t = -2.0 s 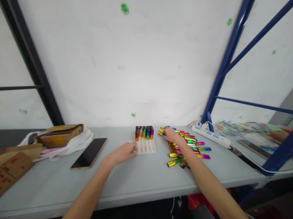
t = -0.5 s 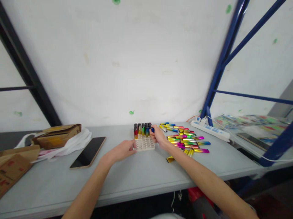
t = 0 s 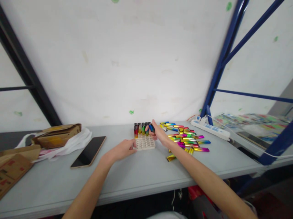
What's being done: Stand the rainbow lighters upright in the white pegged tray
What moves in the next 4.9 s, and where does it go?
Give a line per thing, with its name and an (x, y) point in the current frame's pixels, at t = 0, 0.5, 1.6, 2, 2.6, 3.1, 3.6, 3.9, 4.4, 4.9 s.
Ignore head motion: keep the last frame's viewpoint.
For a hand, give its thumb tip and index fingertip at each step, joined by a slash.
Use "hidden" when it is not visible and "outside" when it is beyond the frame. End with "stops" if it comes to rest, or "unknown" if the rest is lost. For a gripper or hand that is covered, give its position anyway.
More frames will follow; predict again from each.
red and gold lighter: hidden hidden hidden hidden (179, 126) (165, 113) (147, 127) (148, 130) (145, 131) (142, 135)
right hand: (152, 121)/(148, 131) (147, 130)/(147, 129) (164, 117)/(162, 117) (191, 133)/(189, 133) (178, 127)/(177, 127) (166, 114)/(164, 112) (147, 122)/(145, 126) (147, 124)/(149, 133) (146, 125)/(140, 133) (138, 134)/(140, 134)

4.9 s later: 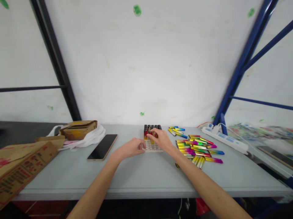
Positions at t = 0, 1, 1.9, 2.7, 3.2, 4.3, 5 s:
red and gold lighter: (152, 136) (145, 135) (145, 136) (145, 136) (145, 136) (145, 136) hidden
red and gold lighter: hidden hidden hidden (181, 140) (173, 125) (160, 134) (153, 140)
left hand: (144, 151)/(145, 151) (145, 151)/(138, 151) (142, 124)/(140, 126) (144, 122)/(147, 126) (144, 122)/(147, 128) (147, 124)/(149, 128) (147, 124)/(149, 128)
right hand: (148, 135)/(149, 135) (144, 139)/(148, 139) (190, 126)/(189, 126) (183, 141)/(181, 141) (176, 125)/(173, 126) (155, 133)/(161, 138) (150, 135)/(152, 140)

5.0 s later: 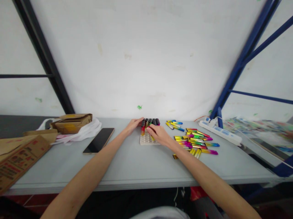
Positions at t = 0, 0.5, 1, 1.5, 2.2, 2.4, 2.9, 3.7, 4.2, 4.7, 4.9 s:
red and gold lighter: (151, 134) (143, 133) stops
magenta and gold lighter: hidden hidden hidden (188, 134) (157, 123) (153, 126) (164, 123) (161, 128) (161, 127) (159, 129) (158, 128)
right hand: (148, 128)/(150, 133) (143, 132)/(145, 133) (163, 125)/(163, 127) (188, 136)/(187, 136) (157, 116)/(155, 121) (152, 120)/(149, 123) (162, 121)/(163, 126) (159, 123)/(162, 131) (161, 124)/(161, 124) (160, 127)/(159, 127) (159, 127)/(160, 127)

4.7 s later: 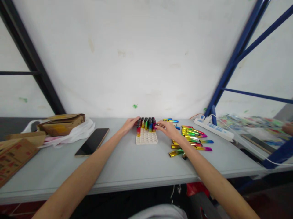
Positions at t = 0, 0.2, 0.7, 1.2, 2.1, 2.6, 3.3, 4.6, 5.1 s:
blue and gold lighter: hidden hidden hidden (169, 120) (164, 123) (164, 114) (153, 125) (152, 128) (150, 129)
right hand: (156, 126)/(155, 126) (155, 126)/(156, 126) (157, 123)/(158, 126) (169, 118)/(169, 115) (162, 125)/(161, 122) (162, 115)/(161, 114) (153, 118)/(153, 129) (152, 126)/(152, 128) (152, 128)/(154, 128)

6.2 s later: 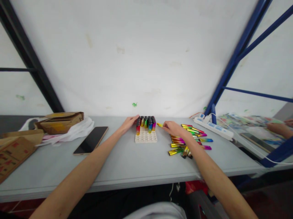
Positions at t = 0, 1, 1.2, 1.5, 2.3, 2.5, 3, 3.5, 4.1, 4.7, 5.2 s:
gold lighter: (162, 127) (152, 125) (151, 127) (149, 125) (143, 122) stops
gold lighter: hidden hidden hidden hidden hidden hidden hidden (176, 127) (175, 125) (158, 115) (149, 127)
right hand: (162, 128)/(163, 128) (150, 122)/(156, 130) (150, 125)/(155, 131) (149, 122)/(149, 127) (143, 122)/(144, 120) (143, 121)/(143, 118) (150, 113)/(148, 111) (177, 122)/(175, 121) (176, 126)/(175, 125) (158, 110)/(156, 113) (145, 126)/(151, 133)

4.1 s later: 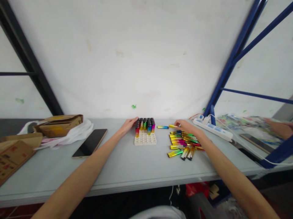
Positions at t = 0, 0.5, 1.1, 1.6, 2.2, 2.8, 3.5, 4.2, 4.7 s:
gold lighter: (174, 127) (157, 117) (148, 129) (146, 127) (142, 126) stops
green and gold lighter: hidden hidden hidden hidden hidden hidden (175, 132) (175, 132) (168, 128)
right hand: (175, 127)/(175, 127) (157, 112)/(155, 115) (144, 128)/(150, 135) (144, 126)/(147, 131) (142, 126)/(142, 123) (140, 126)/(141, 124) (167, 118)/(169, 123) (179, 135)/(177, 134) (170, 126)/(168, 125)

